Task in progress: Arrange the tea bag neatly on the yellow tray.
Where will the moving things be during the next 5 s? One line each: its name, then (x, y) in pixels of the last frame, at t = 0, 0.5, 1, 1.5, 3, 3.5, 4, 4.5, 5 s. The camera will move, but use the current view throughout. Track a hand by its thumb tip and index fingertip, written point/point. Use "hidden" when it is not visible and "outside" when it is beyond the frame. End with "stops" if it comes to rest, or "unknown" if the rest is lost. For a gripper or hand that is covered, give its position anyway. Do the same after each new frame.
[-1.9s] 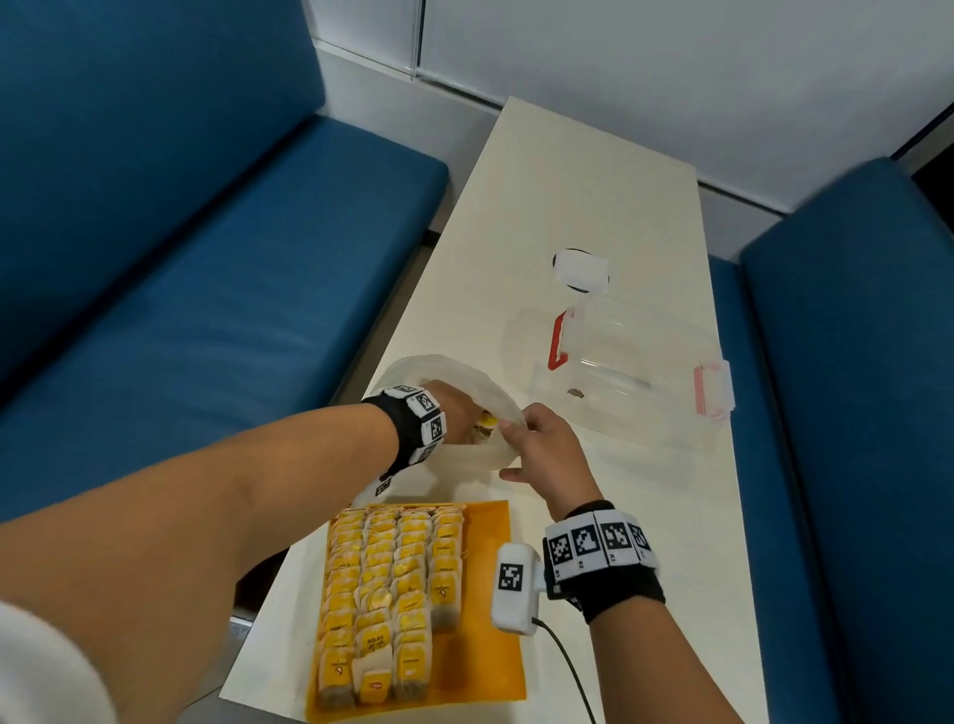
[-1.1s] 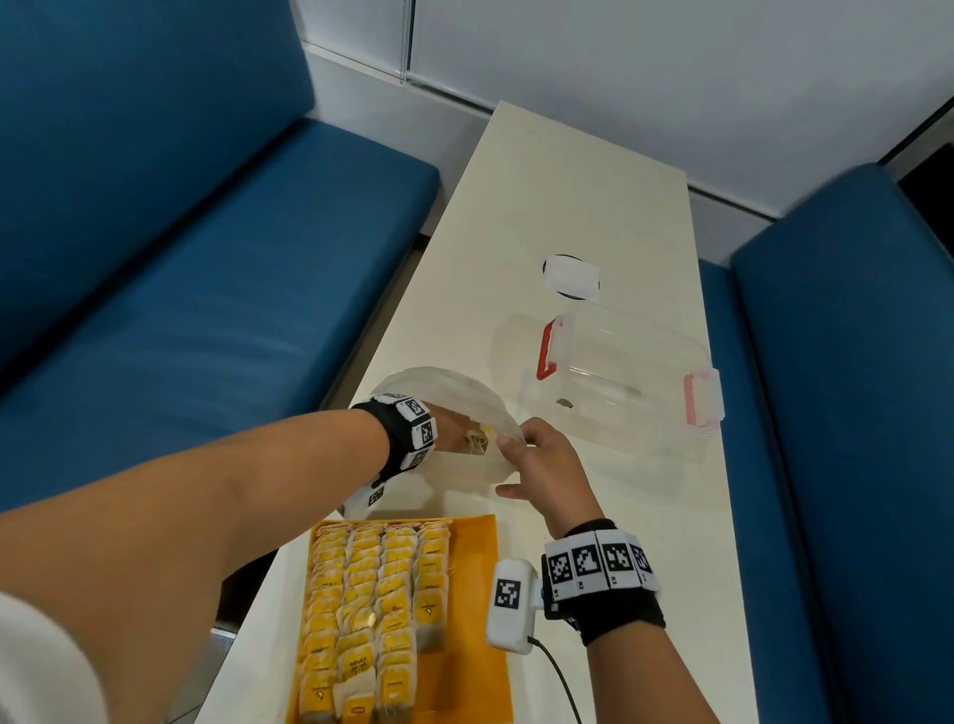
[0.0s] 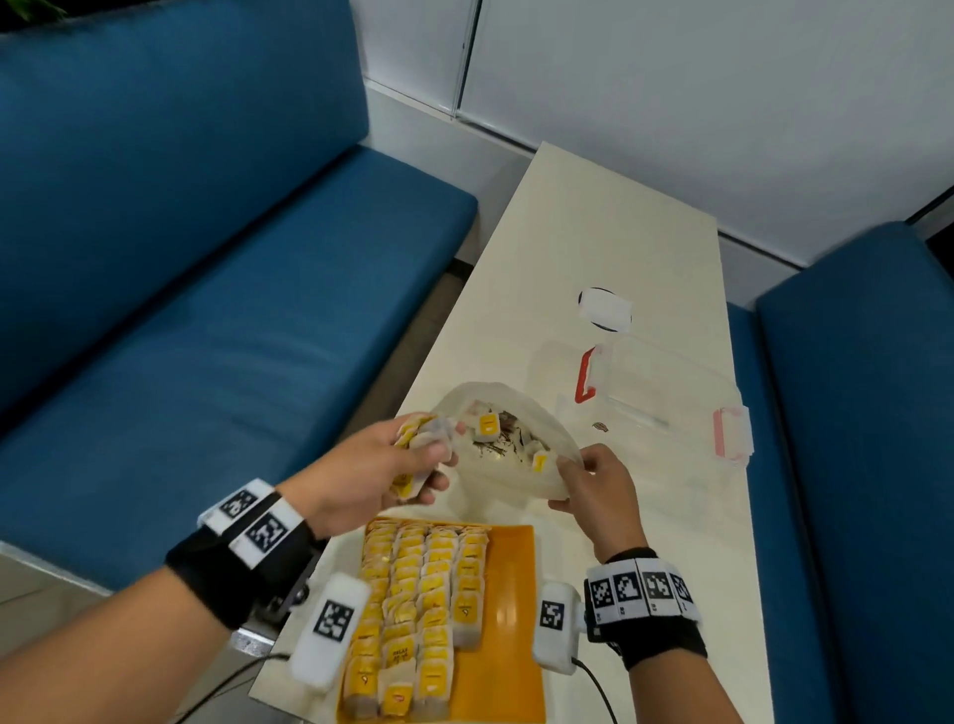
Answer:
translucent plastic bag: (504, 440) (505, 465) stops
bunch of yellow-tagged tea bags: (420, 452) (384, 532) (351, 551) (365, 558) (392, 582) stops
yellow-tagged tea bag: hidden hidden (480, 430) (481, 457) hidden hidden hidden hidden hidden
yellow-tagged tea bag: hidden hidden hidden hidden hidden (416, 598) (485, 609) (467, 665) (463, 646)
left hand: (448, 449)/(466, 431) (407, 526)/(425, 499) (359, 495)/(400, 510) (376, 506)/(410, 519) (400, 524)/(432, 544) (409, 530)/(432, 547) (400, 527)/(424, 546) stops
right hand: (561, 460)/(567, 465) (477, 447)/(464, 432) (486, 428)/(491, 424) (501, 451)/(497, 465) (416, 583)/(434, 568) (446, 615)/(417, 586) (498, 601)/(497, 600) (480, 669)/(472, 650) (476, 641)/(475, 636)

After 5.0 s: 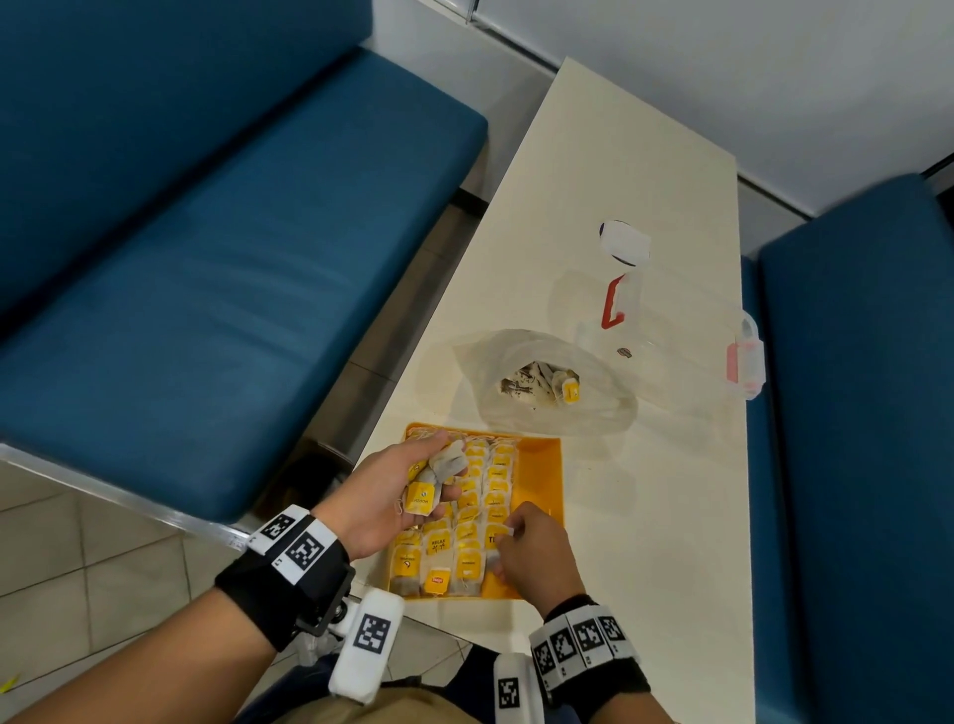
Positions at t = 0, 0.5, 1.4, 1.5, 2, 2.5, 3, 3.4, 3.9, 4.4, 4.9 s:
bunch of yellow-tagged tea bags: (432, 479) (432, 474) (445, 462) (448, 464) (433, 470) (424, 463) (422, 463) (422, 460) (415, 454) (420, 445) (423, 452)
yellow-tagged tea bag: hidden hidden hidden hidden (480, 480) (501, 482) (506, 557) (497, 545) (488, 524) hidden hidden
left hand: (445, 431)/(462, 449) (440, 426)/(461, 448) (441, 424)/(467, 447) (445, 428)/(472, 450) (451, 437)/(463, 440) (436, 432)/(451, 432) (435, 433)/(449, 432) (434, 430)/(448, 433) (428, 422)/(443, 428) (429, 422)/(447, 432) (435, 436)/(457, 445)
right hand: (504, 537)/(505, 532) (503, 510)/(513, 488) (479, 484)/(464, 474) (482, 480)/(472, 471) (482, 484)/(493, 452) (499, 482)/(517, 483) (524, 548)/(509, 541) (507, 546)/(502, 536) (493, 525)/(494, 518) (412, 494)/(405, 471) (446, 467)/(432, 460)

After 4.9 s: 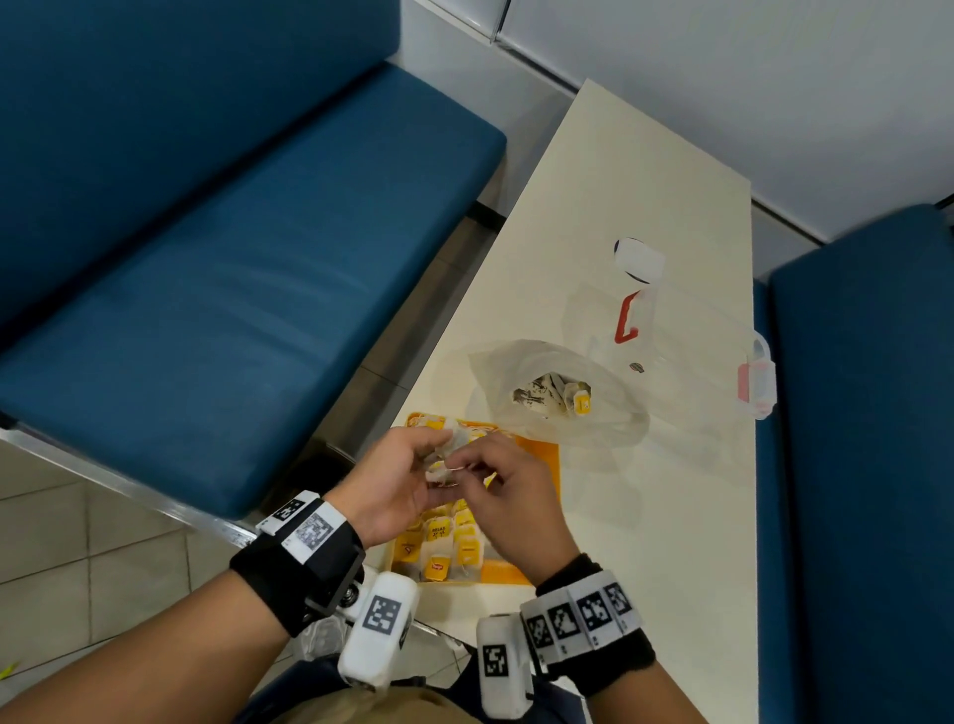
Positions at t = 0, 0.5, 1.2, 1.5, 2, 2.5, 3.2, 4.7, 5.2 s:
bunch of yellow-tagged tea bags: (438, 455) (435, 430) (432, 442) (434, 442) (438, 447) (441, 452) (436, 441) (422, 442) (419, 449)
yellow-tagged tea bag: (443, 472) (481, 458) (496, 560) (496, 546) (498, 531) (496, 543) (496, 543) hidden hidden
yellow-tagged tea bag: hidden hidden hidden hidden hidden (471, 446) (460, 467) (504, 537) (496, 553)
left hand: (450, 440)/(472, 449) (473, 457)/(463, 418) (449, 439)/(449, 423) (442, 436)/(446, 425) (437, 432)/(451, 429) (444, 427)/(474, 439) (453, 445)/(472, 437) (447, 451)/(458, 437) (438, 458)/(450, 444)
right hand: (461, 470)/(448, 463) (473, 470)/(484, 455) (505, 555)/(492, 547) (511, 541)/(501, 530) (509, 533)/(505, 525) (462, 452)/(476, 438) (463, 479)/(462, 446) (518, 531)/(520, 530) (510, 544)/(504, 537)

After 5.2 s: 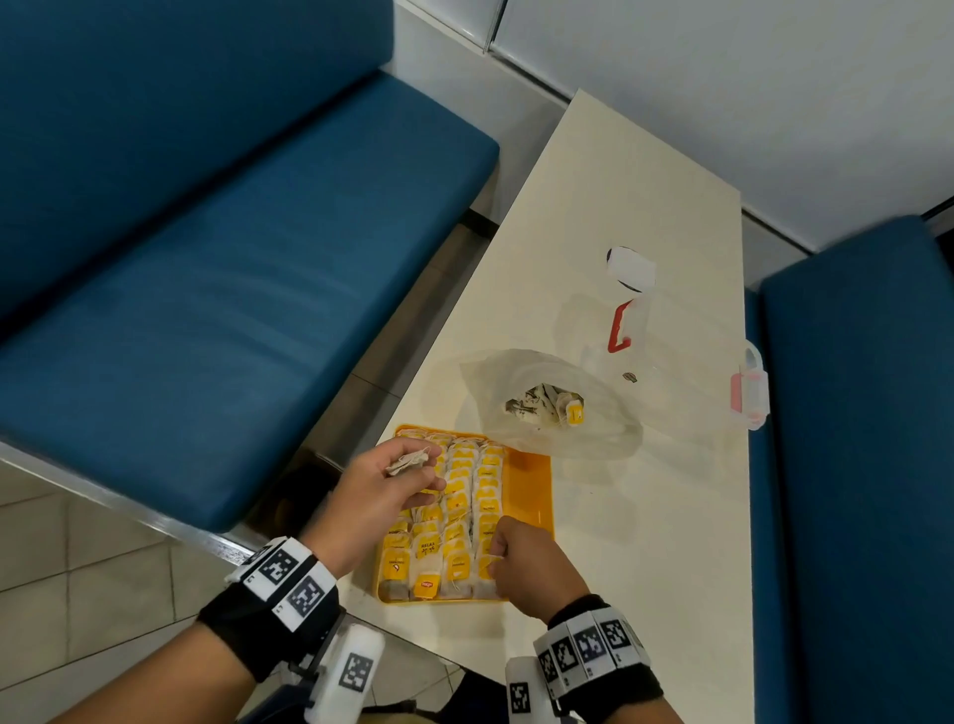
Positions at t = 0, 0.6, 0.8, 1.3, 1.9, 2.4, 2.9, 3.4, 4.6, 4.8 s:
yellow tray with rows of tea bags: (467, 519) (467, 519) (467, 519) (467, 519) (467, 519) (462, 527) (440, 559) stops
bunch of yellow-tagged tea bags: (408, 461) (430, 481) (451, 491) hidden hidden hidden hidden hidden hidden hidden
yellow-tagged tea bag: (487, 569) (462, 617) stops
yellow-tagged tea bag: hidden hidden hidden (478, 497) (510, 480) (522, 505) (502, 492) (499, 487) hidden hidden
yellow-tagged tea bag: hidden hidden hidden hidden (416, 472) (376, 457) (357, 483) (356, 483) (465, 509) (502, 495)
left hand: (428, 471)/(440, 456) (434, 490)/(464, 473) (462, 505)/(491, 499) (468, 510)/(482, 513) (439, 487)/(433, 482) (394, 467)/(408, 444) (378, 488)/(391, 455) (386, 494)/(386, 444) (470, 515)/(470, 510) (409, 467)/(409, 437)
right hand: (501, 559)/(495, 552) (486, 533)/(494, 510) (461, 506)/(450, 482) (495, 492)/(485, 476) (532, 489)/(521, 481) (550, 501)/(539, 496) (516, 488)/(517, 489) (507, 477)/(521, 481) (490, 505)/(483, 502) (524, 506)/(517, 503)

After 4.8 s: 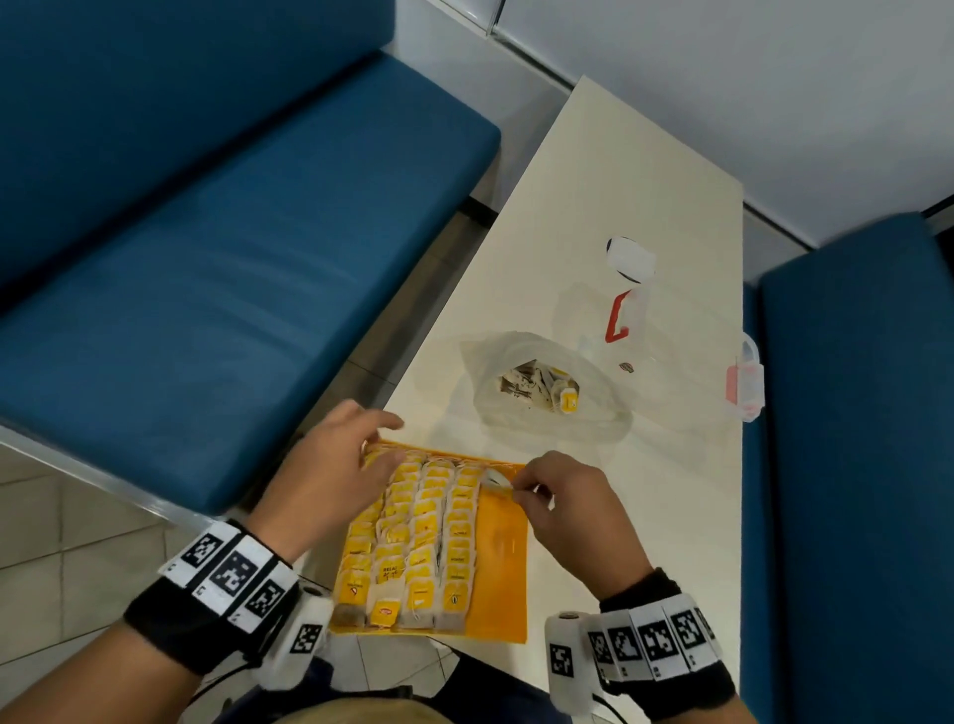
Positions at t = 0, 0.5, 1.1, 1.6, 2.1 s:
translucent plastic bag: (547, 387) (547, 387) (547, 387) (529, 375) (539, 349)
yellow tray with rows of tea bags: (435, 543) (431, 542) (436, 545) (445, 519) (445, 519)
left hand: (403, 452)/(405, 422) (373, 457)/(378, 429) (379, 456)/(384, 430) (491, 395)/(453, 369) (497, 287)/(506, 306)
right hand: (518, 492)/(511, 489) (508, 485)/(505, 488) (507, 472)/(528, 479) (588, 397)/(592, 402) (555, 391)/(564, 400)

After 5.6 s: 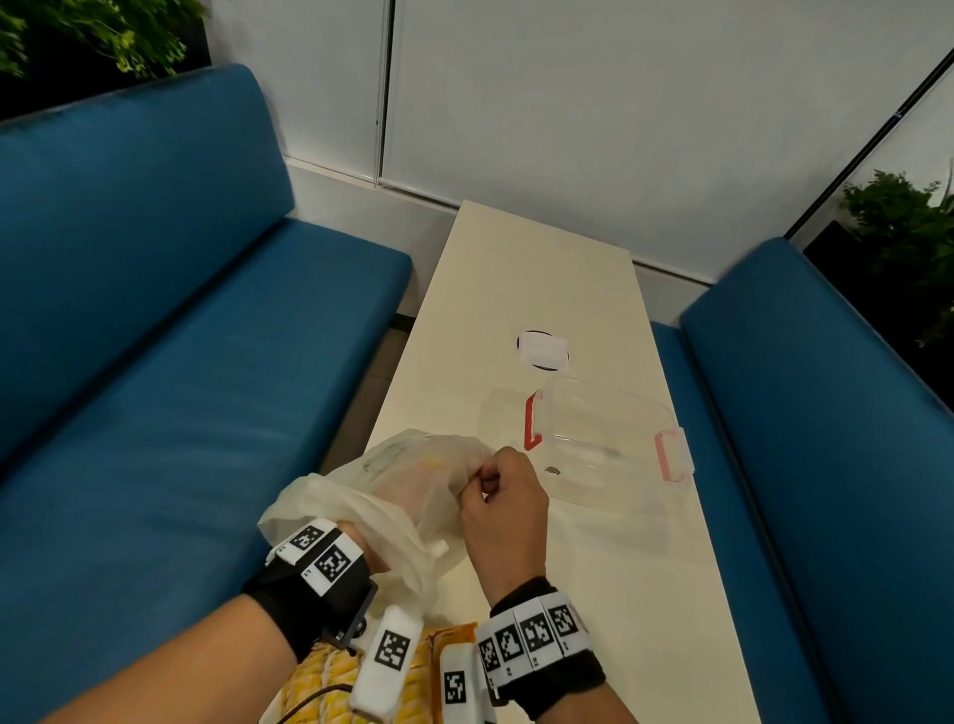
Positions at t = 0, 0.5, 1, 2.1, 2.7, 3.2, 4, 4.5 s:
translucent plastic bag: (391, 505) (386, 503) (377, 502) (429, 522) stops
tangled clump of tea bags: hidden hidden hidden (334, 639) (356, 703) (348, 716) (311, 707) (319, 712)
yellow-tagged tea bag: hidden hidden hidden hidden (401, 657) (420, 677) (449, 668) (446, 663)
right hand: (477, 481)/(478, 487) (493, 469)/(504, 479) (443, 509)/(475, 473) (486, 531)/(512, 503) (414, 646)/(416, 651) (441, 654)/(434, 663) (458, 648)/(457, 651) (454, 642)/(461, 642)

